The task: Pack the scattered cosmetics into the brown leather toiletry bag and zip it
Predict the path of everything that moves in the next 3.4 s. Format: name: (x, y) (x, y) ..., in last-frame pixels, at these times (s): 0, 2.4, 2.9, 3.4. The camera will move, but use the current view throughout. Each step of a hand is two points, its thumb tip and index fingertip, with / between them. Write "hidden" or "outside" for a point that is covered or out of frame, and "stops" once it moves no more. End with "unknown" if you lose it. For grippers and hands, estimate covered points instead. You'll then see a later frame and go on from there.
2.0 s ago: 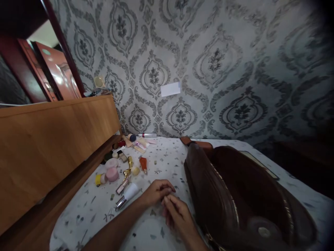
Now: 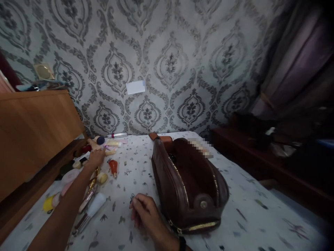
slim beige tube with silver cap: (109, 152) (137, 170) stops
left hand: (102, 154)/(104, 153) (120, 146)/(119, 143) (120, 144)/(119, 139) (119, 143)/(121, 140)

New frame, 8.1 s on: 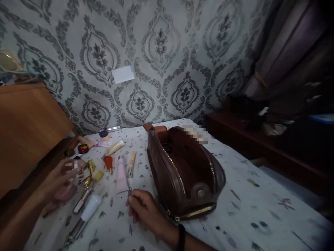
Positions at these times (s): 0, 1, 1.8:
round pink jar: (70, 172) (125, 190) (123, 194)
left hand: (82, 164)/(76, 161) (115, 185)/(124, 178) (130, 204)/(120, 179)
right hand: (126, 193)/(129, 207) (123, 201)/(127, 179) (131, 187)/(126, 178)

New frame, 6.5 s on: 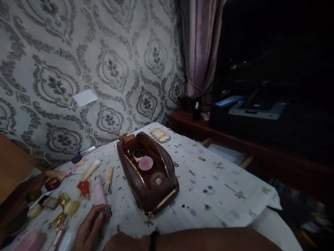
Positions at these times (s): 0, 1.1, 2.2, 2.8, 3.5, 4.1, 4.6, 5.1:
shiny gold bottle: (64, 200) (64, 200) (68, 183) (96, 210) (95, 208) (94, 207) (93, 207) (97, 207)
left hand: (103, 213)/(107, 208) (67, 211)/(74, 204) (59, 192)/(64, 190) (83, 199)/(90, 197) (81, 202)/(89, 197) (83, 202)/(88, 200) (80, 199)/(84, 205) (83, 202)/(89, 197)
right hand: (100, 246)/outside (84, 226)/(89, 229) (93, 206)/(91, 215) (92, 207)/(94, 215) (92, 208)/(99, 210) (93, 207)/(99, 207) (92, 209)/(99, 207) (94, 205)/(100, 208)

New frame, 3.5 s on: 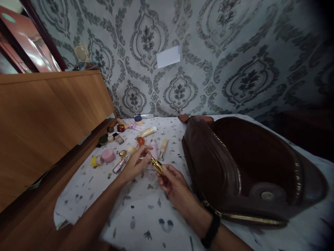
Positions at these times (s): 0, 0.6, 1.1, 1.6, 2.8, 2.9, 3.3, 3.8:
shiny gold bottle: (157, 165) (156, 164) (155, 164) (157, 166) (158, 168) (157, 169) (153, 175) (171, 187)
left hand: (150, 154)/(153, 153) (152, 155)/(151, 156) (149, 151)/(147, 157) (151, 155)/(152, 154) (153, 159)/(154, 159) (153, 160)/(153, 160) (150, 160)/(151, 160) (161, 165)/(158, 153)
right hand: (161, 166)/(160, 170) (161, 165)/(160, 168) (160, 166)/(160, 167) (162, 164)/(161, 169) (164, 163)/(161, 173) (164, 162)/(161, 174) (164, 168)/(153, 178) (201, 222)/(189, 186)

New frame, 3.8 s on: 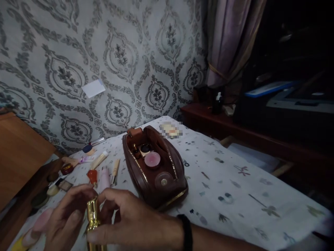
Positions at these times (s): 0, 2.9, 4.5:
left hand: (82, 205)/(88, 189) (116, 191)/(121, 194) (112, 197)/(122, 197)
right hand: outside/(93, 218) (125, 143)/(127, 138) outside

